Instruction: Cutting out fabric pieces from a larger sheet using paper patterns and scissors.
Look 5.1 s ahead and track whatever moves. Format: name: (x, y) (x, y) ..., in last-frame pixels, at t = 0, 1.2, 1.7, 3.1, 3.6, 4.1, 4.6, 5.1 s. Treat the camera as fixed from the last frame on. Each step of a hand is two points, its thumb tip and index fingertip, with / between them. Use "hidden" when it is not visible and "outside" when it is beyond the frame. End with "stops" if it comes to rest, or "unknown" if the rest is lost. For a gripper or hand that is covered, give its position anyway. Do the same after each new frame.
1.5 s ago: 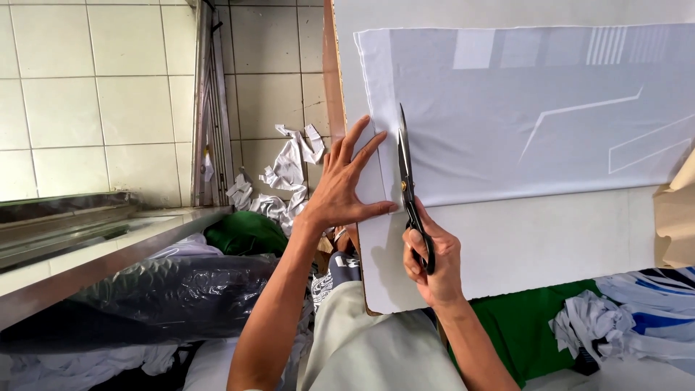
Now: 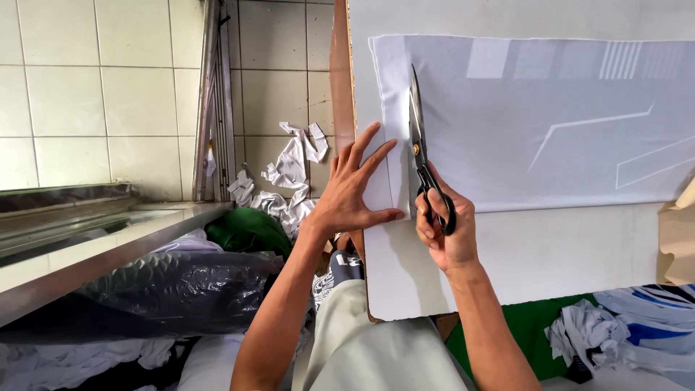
black tailor's scissors: (418, 150) (415, 118) (412, 115) outside outside outside outside outside
large gray printed fabric panel: (608, 125) (587, 127) (595, 127) (538, 137) stops
large brown paper pattern: (679, 237) (679, 237) (679, 237) (679, 237) (679, 237) outside outside outside
right hand: (431, 191)/(425, 166) (428, 154)/(421, 133) (418, 153)/(420, 129) outside outside outside outside outside

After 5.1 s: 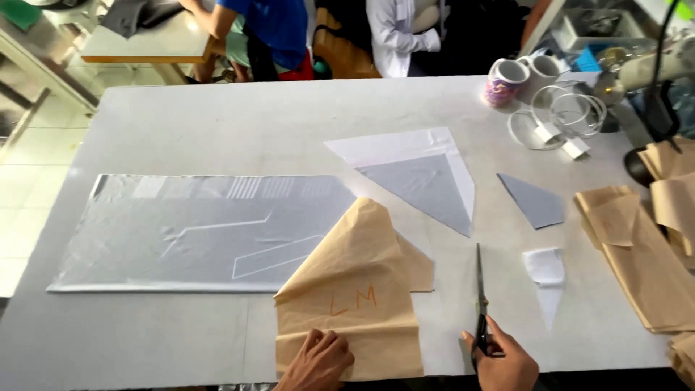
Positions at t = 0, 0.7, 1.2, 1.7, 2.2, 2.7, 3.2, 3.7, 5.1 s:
black tailor's scissors: (481, 305) (477, 300) (478, 290) (472, 290) stops
large brown paper pattern: (350, 293) (292, 239) (297, 234) (297, 240) (297, 240) (297, 240) (297, 240) (305, 232) (171, 174)
black ring weight: hidden (360, 252) (360, 252) (360, 253) (310, 175) (261, 142) stops
left hand: (342, 372)/(346, 360) (212, 214)/(211, 212) (183, 215)/(184, 206) (189, 241)/(181, 235) (139, 281)/(135, 281) unknown
right hand: (468, 335)/(489, 315) (462, 337)/(481, 313) (459, 331)/(477, 307) (340, 270)/(375, 234) (296, 189)/(321, 159) (249, 151)/(271, 130) (286, 181)/(307, 158) (422, 296)/(434, 290) (380, 296)/(396, 278)

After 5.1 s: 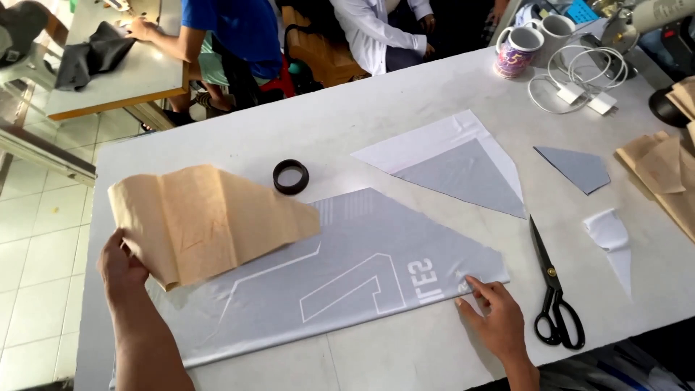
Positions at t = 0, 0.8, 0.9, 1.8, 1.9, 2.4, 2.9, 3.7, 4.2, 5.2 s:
large gray printed fabric panel: (309, 277) (309, 277) (309, 277) (309, 277) (309, 277) (309, 277) (309, 277) (294, 350) (313, 304) (322, 308)
large brown paper pattern: (201, 226) (206, 222) (206, 222) (213, 253) (210, 249) (207, 204) (216, 209) stops
left hand: (124, 229)/(124, 234) (134, 338)/(116, 335) (166, 353)/(136, 343) (168, 302)/(144, 313) (149, 302)/(152, 318) (154, 240)/(157, 250) (145, 382)/outside outside (105, 317)/(95, 331) (138, 345)/(131, 329)
right hand: (460, 301)/(467, 278) (451, 327)/(448, 296) (454, 334)/(449, 302) (476, 351)/(477, 324) (475, 347)/(477, 320) (473, 344)/(477, 323) (469, 355)/(480, 329) (503, 347)/(496, 337) (450, 248)/(450, 241) (463, 272)/(461, 254)

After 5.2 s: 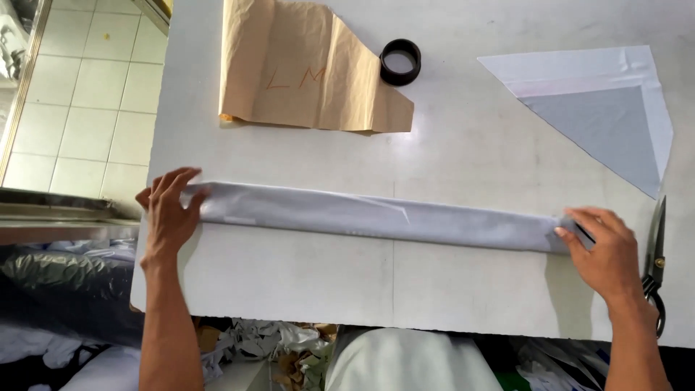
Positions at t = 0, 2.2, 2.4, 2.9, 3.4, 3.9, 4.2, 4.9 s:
black tailor's scissors: (657, 264) (657, 264) (657, 264) (657, 264) (671, 276) (683, 275) outside outside
large white and gray triangular fabric: (599, 109) (599, 109) (599, 109) (599, 109) (599, 109) (599, 109) (603, 121) (506, 168)
left hand: (208, 190)/(202, 172) outside outside unknown
right hand: (562, 231)/(567, 213) outside outside outside (653, 317)/(662, 306) (668, 313)/(686, 299) (693, 311)/outside outside

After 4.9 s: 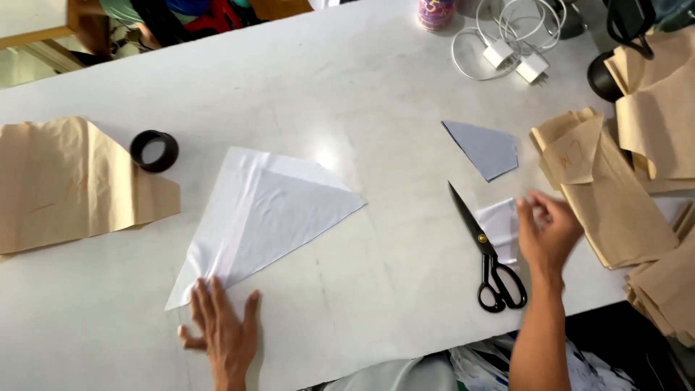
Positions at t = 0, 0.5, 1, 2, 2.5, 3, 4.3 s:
large white and gray triangular fabric: (261, 217) (239, 237) (240, 235) (250, 245) (274, 257) (274, 257) (281, 250)
small brown paper pattern: (573, 154) (573, 154) (572, 148) (482, 244) (410, 319) (341, 291) (310, 283)
left hand: (253, 293)/(213, 277) (206, 312)/(170, 306) (211, 305)/(198, 306) (305, 234)/(290, 216) (299, 278)/(319, 243) (305, 286)/(304, 263) (281, 304)/(280, 292)
right hand: (522, 202)/(530, 193) (547, 178)/(550, 173) (587, 165)/(598, 179) unknown

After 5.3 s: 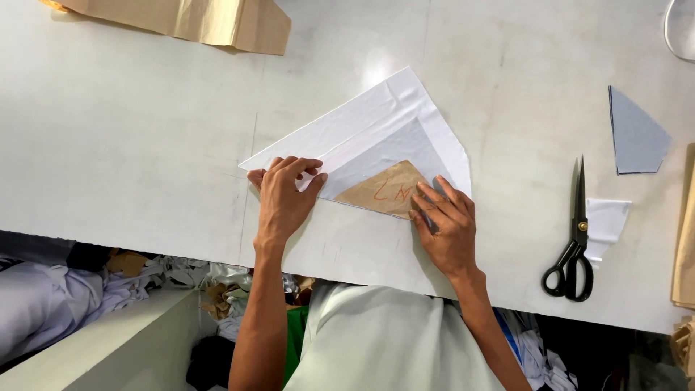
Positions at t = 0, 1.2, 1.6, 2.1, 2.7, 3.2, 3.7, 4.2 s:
black tailor's scissors: (581, 228) (581, 228) (579, 230) (563, 241) (419, 306) (400, 281) (399, 276) (400, 267)
small brown paper pattern: (388, 192) (401, 190) stops
left hand: (327, 177)/(325, 165) (398, 204)/(406, 196) (400, 207)/(411, 197) (402, 214)/(410, 195) (402, 212)/(405, 197) (400, 210)/(403, 195) (398, 207)/(405, 191) (378, 193)/(403, 188)
right hand: (413, 210)/(414, 199) (554, 244)/(561, 238) (566, 271)/(575, 258) (534, 291)/(571, 260) (408, 360)/(424, 323) (377, 326)/(402, 297) (373, 324)/(402, 294) (374, 309)/(400, 284)

